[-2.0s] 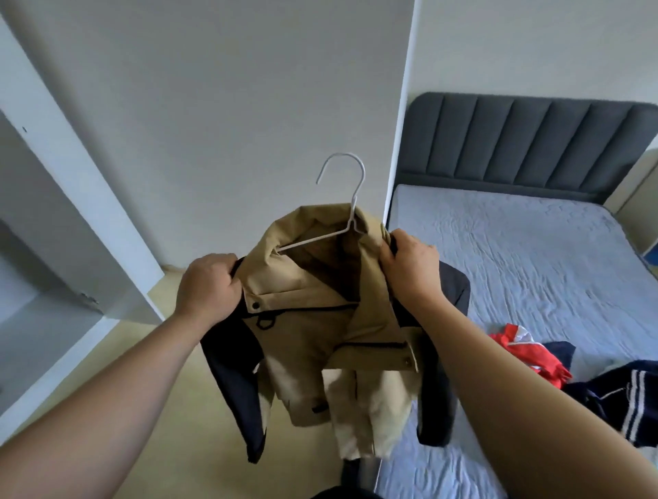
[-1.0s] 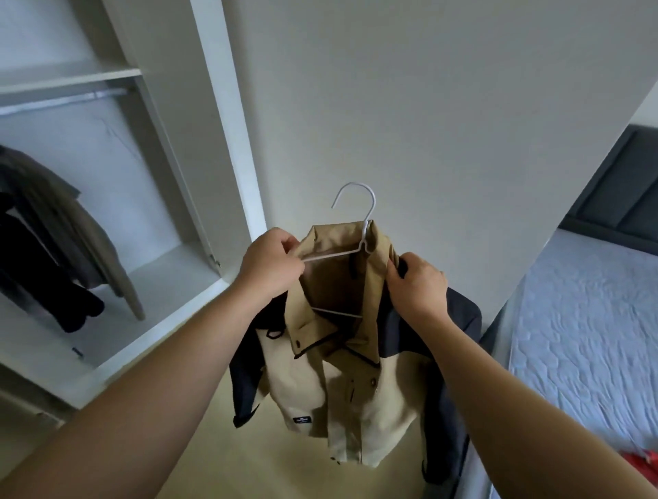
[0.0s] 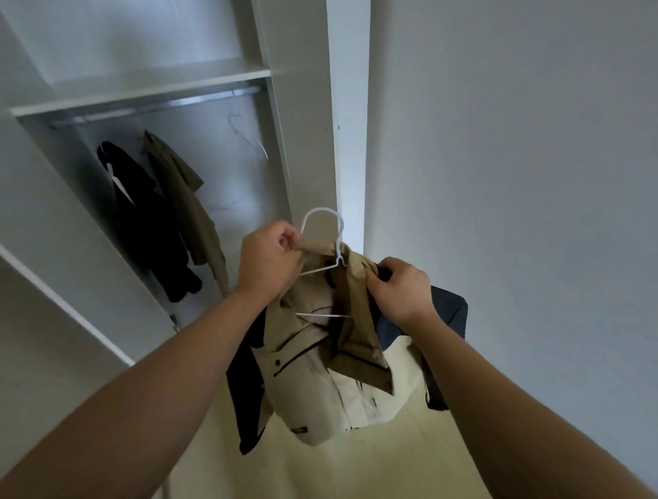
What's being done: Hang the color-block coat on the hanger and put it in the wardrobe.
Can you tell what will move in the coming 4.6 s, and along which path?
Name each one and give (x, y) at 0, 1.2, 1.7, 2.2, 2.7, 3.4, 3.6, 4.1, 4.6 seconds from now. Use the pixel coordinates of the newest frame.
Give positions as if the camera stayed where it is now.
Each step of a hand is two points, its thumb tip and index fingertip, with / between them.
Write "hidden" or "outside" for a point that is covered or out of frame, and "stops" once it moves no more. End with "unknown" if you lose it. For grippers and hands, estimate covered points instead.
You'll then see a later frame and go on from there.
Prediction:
tan and navy color-block coat: (334, 355) (242, 237) (259, 202) (252, 184) (237, 177) (231, 180) (228, 179) (235, 176) (236, 178)
white wire hanger: (338, 261) (272, 203) (289, 183) (282, 173) (275, 174) (248, 148) (245, 131) (227, 103) (231, 106)
left hand: (309, 247)/(296, 250) (243, 194)/(231, 201) (264, 178)/(253, 176) (259, 162)/(247, 161) (250, 153)/(238, 156) (216, 135)/(217, 148) (210, 122)/(213, 136) (198, 119)/(205, 122) (209, 130)/(211, 126)
right hand: (364, 262)/(371, 280) (268, 190)/(274, 203) (277, 160)/(285, 168) (264, 163)/(271, 161) (259, 167)/(265, 167) (244, 146)/(246, 151) (241, 136)/(244, 139) (232, 119)/(231, 112) (235, 122)/(235, 122)

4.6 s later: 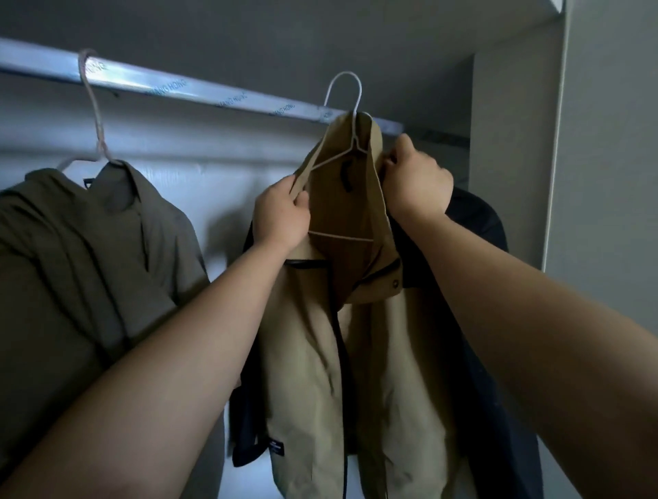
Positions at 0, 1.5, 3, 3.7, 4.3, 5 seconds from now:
tan and navy color-block coat: (365, 319) (354, 313) (354, 333) (356, 345) (363, 356) (362, 358)
white wire hanger: (354, 146) (318, 245) (318, 245) hidden hidden hidden
left hand: (301, 191)/(305, 184) (337, 353)/(322, 336) (346, 408)/(327, 427) outside outside outside
right hand: (396, 159)/(397, 159) (354, 419)/(354, 407) (360, 451)/(360, 452) (360, 482)/(359, 494) outside outside

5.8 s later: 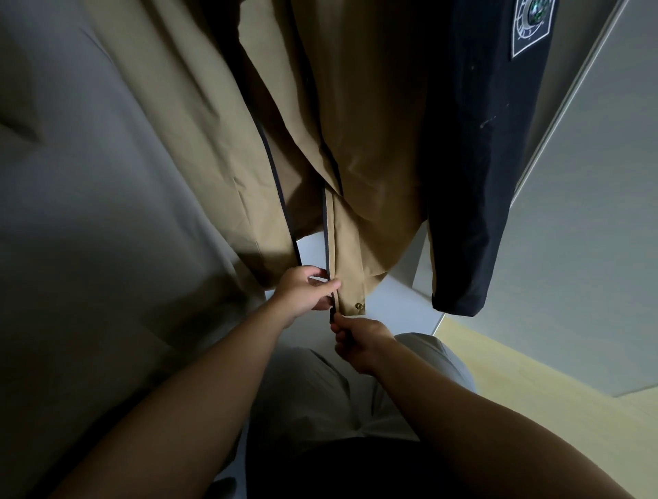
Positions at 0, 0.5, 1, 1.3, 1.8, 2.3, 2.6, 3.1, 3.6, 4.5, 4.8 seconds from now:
tan and navy color-block coat: (329, 129) (332, 140) (338, 171) (338, 172) (334, 186) (335, 189) (336, 189) (344, 193) (342, 193) (335, 193) (336, 198)
left hand: (340, 280)/(326, 277) (296, 278)/(294, 283) (320, 280)/(318, 279) (324, 286)/(322, 285) (321, 288)/(320, 288) (322, 291)/(313, 297) (322, 296)/(316, 292) (316, 298)/(313, 300) (318, 295)/(314, 298) (321, 294)/(306, 304) (317, 305)/(308, 311)
right hand: (330, 320)/(330, 323) (335, 312)/(336, 316) (340, 305)/(340, 305) (335, 303)/(335, 303) (329, 302)/(328, 301) (327, 303)/(327, 301) (326, 305)/(326, 302) (323, 312)/(323, 304) (320, 306)/(317, 305) (319, 313)/(320, 309) (320, 317)/(322, 310)

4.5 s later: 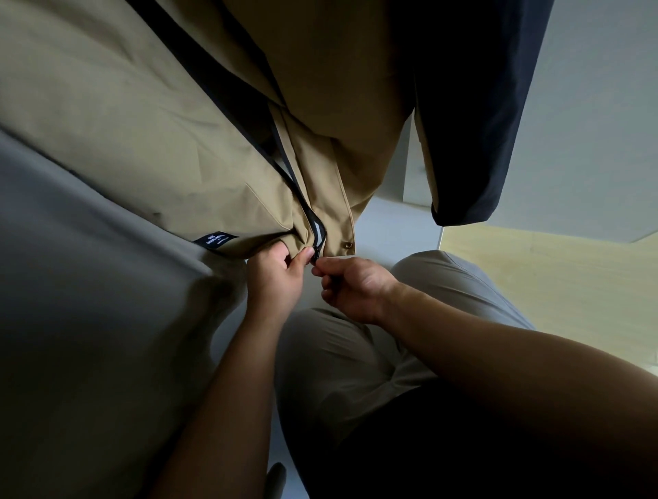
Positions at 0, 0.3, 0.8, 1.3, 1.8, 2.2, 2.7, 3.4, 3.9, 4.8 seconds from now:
tan and navy color-block coat: (278, 108) (281, 115) (288, 117) (293, 112) (284, 96) (271, 71) (252, 51) (246, 45) outside outside
left hand: (307, 247)/(293, 265) (307, 261)/(299, 271) (309, 256)/(291, 275) (297, 264)/(295, 272) (317, 264)/(311, 257) (303, 253)/(288, 248) (305, 238)/(279, 245) (272, 227)/(266, 255) (234, 181)/(236, 207) (161, 37)/(177, 84)
right hand: (313, 270)/(312, 266) (316, 274)/(315, 265) (322, 264)/(325, 274) (312, 235)/(309, 242) (311, 249)/(305, 253) (289, 204)/(284, 212) (279, 243)/(281, 255) (274, 224)/(270, 236) (219, 154)/(216, 174) outside

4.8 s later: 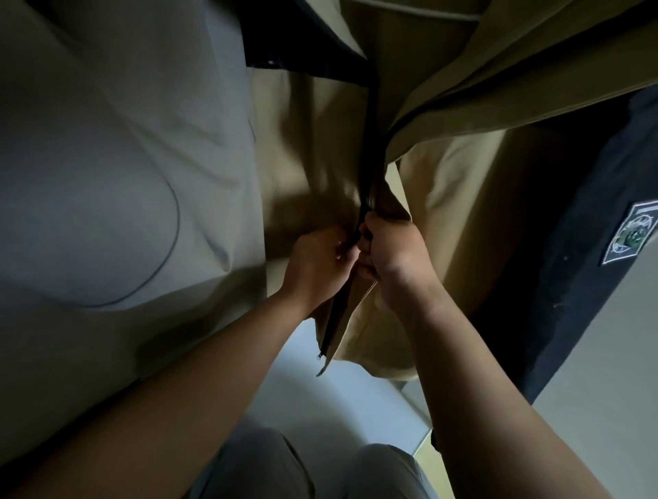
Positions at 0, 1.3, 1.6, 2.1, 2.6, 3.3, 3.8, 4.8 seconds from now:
tan and navy color-block coat: (411, 170) (506, 134) (411, 125) (450, 141) (446, 115) (457, 101) (464, 88) (451, 107)
left hand: (353, 241)/(344, 260) (382, 169)/(363, 184) (397, 156)/(368, 178) (420, 96)/(388, 118) outside outside outside outside
right hand: (366, 217)/(360, 233) (427, 47)/(411, 61) outside outside outside outside outside outside

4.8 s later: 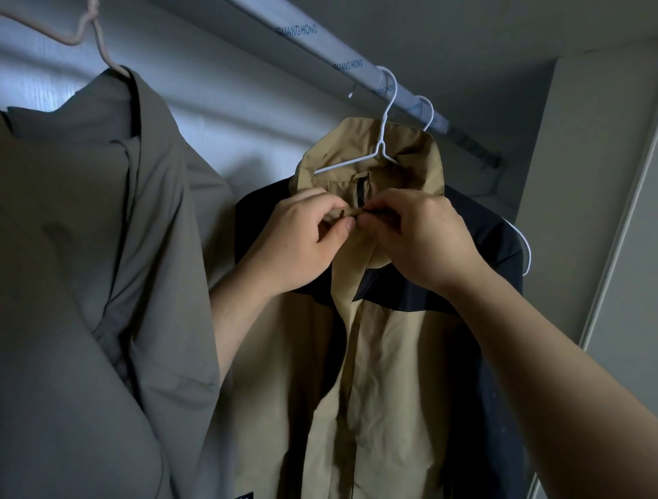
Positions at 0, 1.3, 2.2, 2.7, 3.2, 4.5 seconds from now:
tan and navy color-block coat: (375, 329) (369, 327) (352, 391) (357, 409) (360, 408) (365, 339)
left hand: (347, 219)/(345, 216) (342, 371)/(317, 351) outside outside outside (294, 471)/(292, 469)
right hand: (362, 212)/(362, 204) (348, 392)/(350, 394) outside outside outside outside

